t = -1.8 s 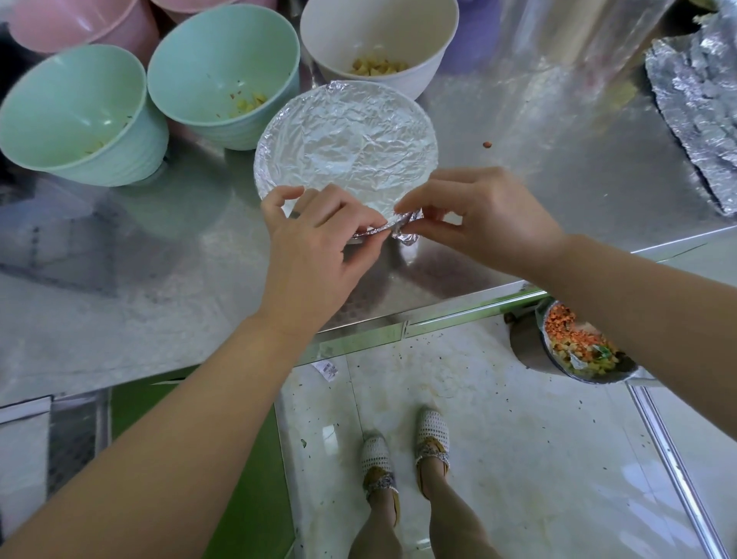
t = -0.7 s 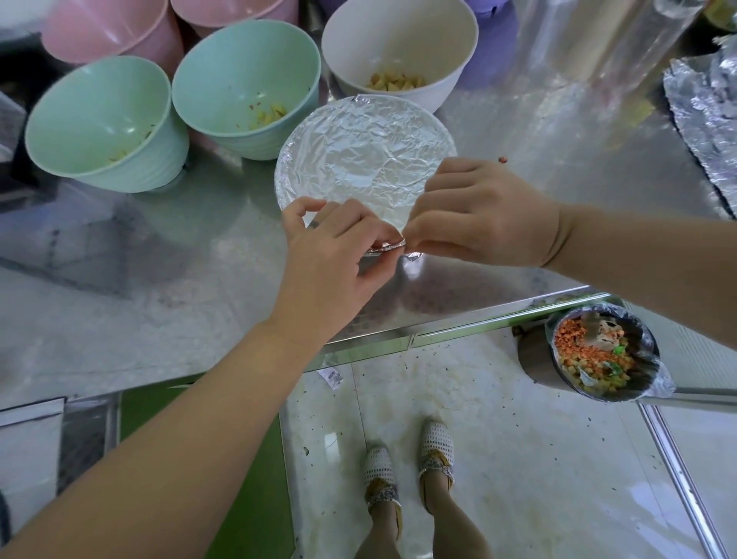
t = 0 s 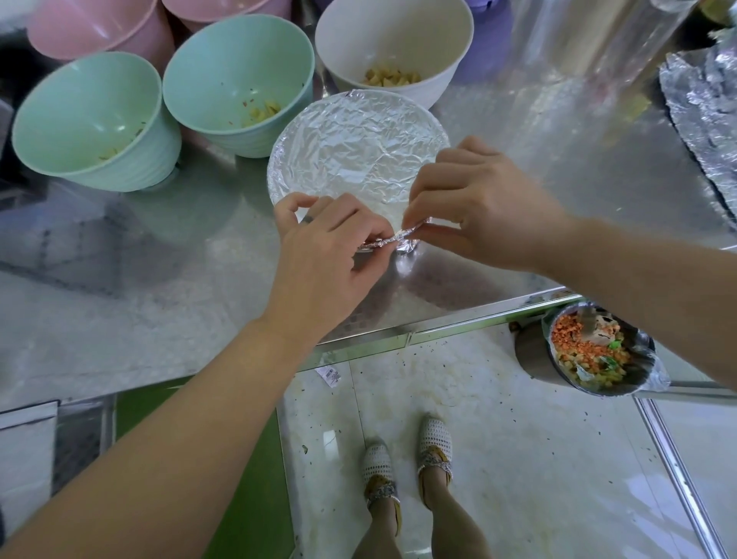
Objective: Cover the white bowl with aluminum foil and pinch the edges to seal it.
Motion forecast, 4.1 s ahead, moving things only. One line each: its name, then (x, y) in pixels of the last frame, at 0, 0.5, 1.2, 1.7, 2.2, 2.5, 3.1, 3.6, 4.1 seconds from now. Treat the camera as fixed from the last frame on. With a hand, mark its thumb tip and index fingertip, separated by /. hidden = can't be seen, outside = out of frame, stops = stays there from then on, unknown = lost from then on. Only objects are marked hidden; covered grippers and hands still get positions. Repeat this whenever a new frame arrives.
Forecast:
foil-covered bowl: (359, 171) (355, 167) (353, 164) (358, 177) (356, 176) (355, 172) (347, 175) (342, 174) (341, 175)
left hand: (389, 235)/(380, 241) (383, 234)/(375, 237) (386, 236)/(380, 236) (365, 250)/(361, 247) (380, 245)/(372, 243) (385, 243)/(375, 243) (363, 249)/(356, 248) (375, 241)/(363, 244) (379, 235)/(370, 240)
right hand: (402, 224)/(411, 224) (400, 250)/(399, 249) (394, 234)/(404, 236) (418, 225)/(415, 220) (416, 238)/(423, 207) (415, 245)/(404, 232) (426, 215)/(454, 165) (406, 227)/(404, 219) (400, 232)/(399, 222)

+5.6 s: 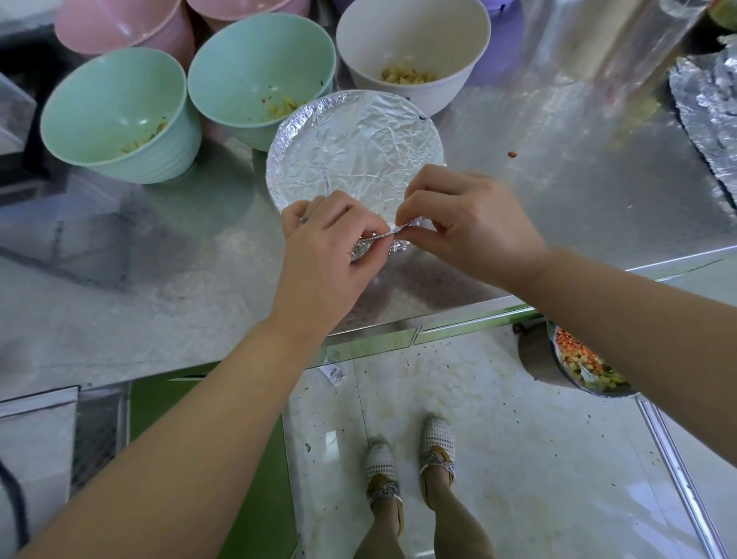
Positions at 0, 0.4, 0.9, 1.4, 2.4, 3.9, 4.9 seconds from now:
left hand: (385, 236)/(379, 239) (388, 235)/(383, 234) (392, 232)/(385, 234) (393, 233)/(387, 232) (387, 236)/(378, 236) (394, 233)/(367, 219) (337, 233)/(335, 223)
right hand: (397, 225)/(405, 220) (419, 247)/(424, 239) (394, 243)/(382, 245) (378, 253)/(370, 270) (411, 229)/(417, 232) (407, 227)/(410, 223) (410, 228)/(416, 225)

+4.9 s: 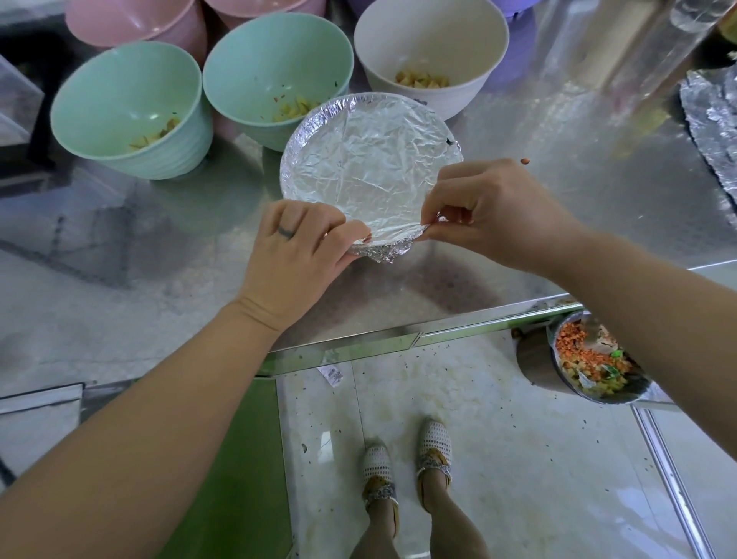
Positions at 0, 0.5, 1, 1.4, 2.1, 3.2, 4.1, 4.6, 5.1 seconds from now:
left hand: (350, 234)/(350, 225) (342, 244)/(331, 216) (344, 236)/(333, 207) (396, 252)/(383, 225) (387, 242)/(376, 243) (395, 242)/(379, 239) (395, 239)/(374, 235) (389, 236)/(375, 232) (393, 233)/(373, 232)
right hand: (426, 232)/(432, 229) (390, 254)/(401, 219) (376, 243)/(399, 219) (455, 199)/(447, 194) (414, 232)/(421, 232) (407, 220)/(424, 225) (405, 233)/(416, 232) (402, 251)/(402, 238) (392, 232)/(403, 235)

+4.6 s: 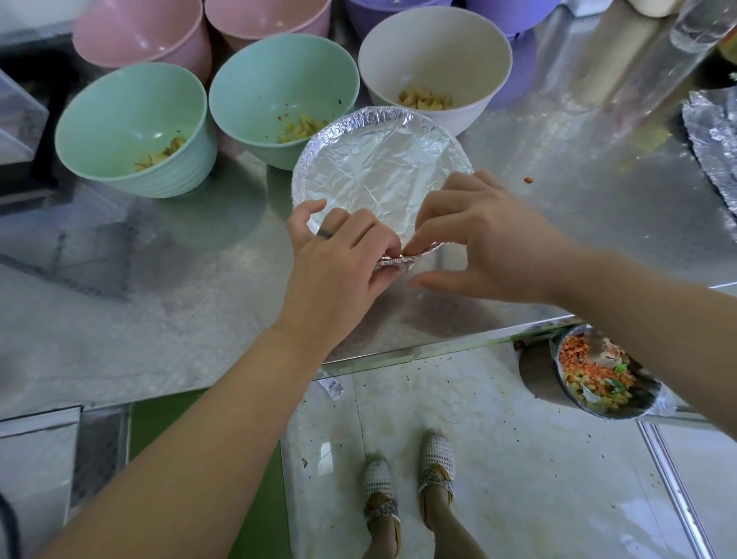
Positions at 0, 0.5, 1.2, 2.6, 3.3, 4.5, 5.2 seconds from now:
left hand: (394, 257)/(379, 253) (398, 254)/(378, 253) (400, 250)/(376, 249) (395, 283)/(372, 240) (380, 264)/(372, 254) (387, 259)/(380, 260) (363, 259)/(357, 248)
right hand: (408, 274)/(407, 259) (397, 254)/(408, 257) (399, 255)/(407, 256) (391, 282)/(392, 255) (416, 261)/(416, 250) (394, 262)/(407, 260) (384, 250)/(401, 248)

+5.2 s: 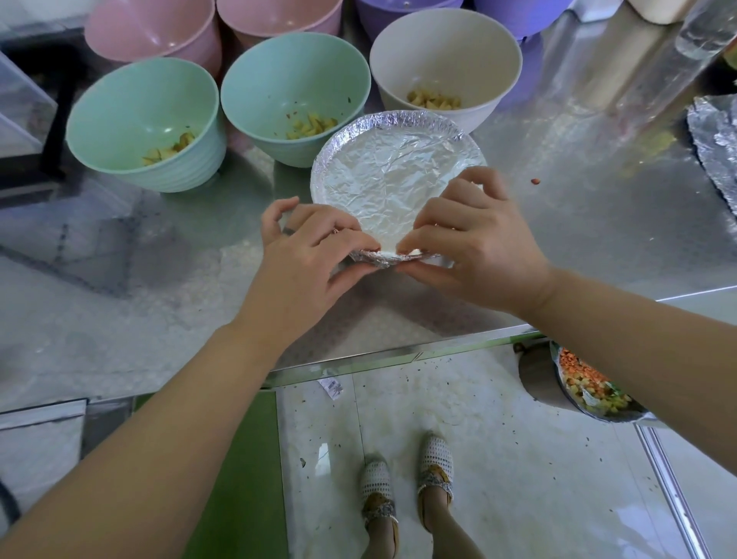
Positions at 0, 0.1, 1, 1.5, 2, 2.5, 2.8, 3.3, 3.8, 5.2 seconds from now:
left hand: (372, 256)/(366, 245) (374, 249)/(366, 245) (400, 254)/(394, 255) (410, 249)/(401, 252) (407, 246)/(402, 253) (404, 251)/(395, 254) (396, 249)/(385, 253) (394, 254)/(392, 256) (410, 253)/(397, 253) (400, 251)/(395, 255)
right hand: (394, 247)/(410, 246) (393, 243)/(412, 248) (434, 246)/(433, 242) (423, 240)/(434, 245) (433, 255)/(426, 248) (435, 257)/(427, 244) (431, 249)/(429, 247) (414, 246)/(426, 247) (416, 245)/(427, 250) (407, 251)/(421, 241)

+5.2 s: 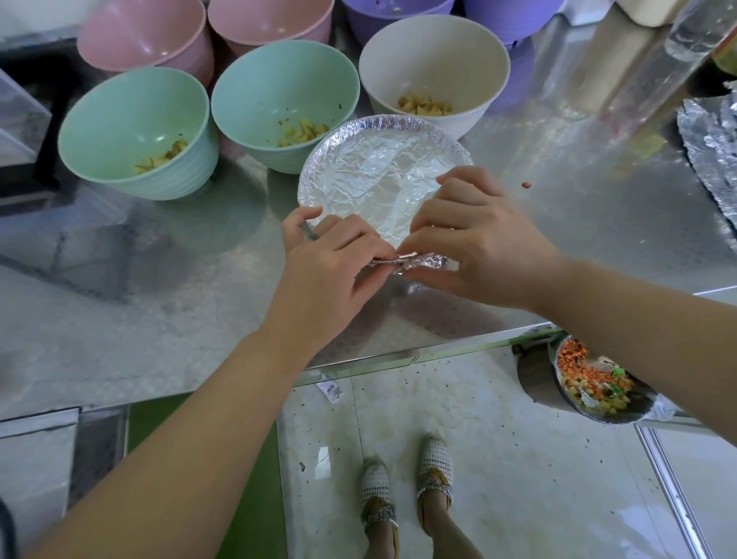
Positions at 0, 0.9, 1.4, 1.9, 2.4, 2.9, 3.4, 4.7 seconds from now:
left hand: (389, 257)/(385, 260) (401, 264)/(379, 248) (400, 275)/(378, 246) (394, 261)/(385, 260) (392, 260)/(386, 256) (413, 296)/(396, 286) (407, 281)/(393, 274) (388, 265)/(368, 252)
right hand: (395, 257)/(410, 246) (393, 248)/(411, 253) (412, 273)/(410, 236) (426, 239)/(435, 246) (408, 248)/(423, 250) (406, 249)/(393, 261) (397, 256)/(389, 266) (393, 254)/(401, 253)

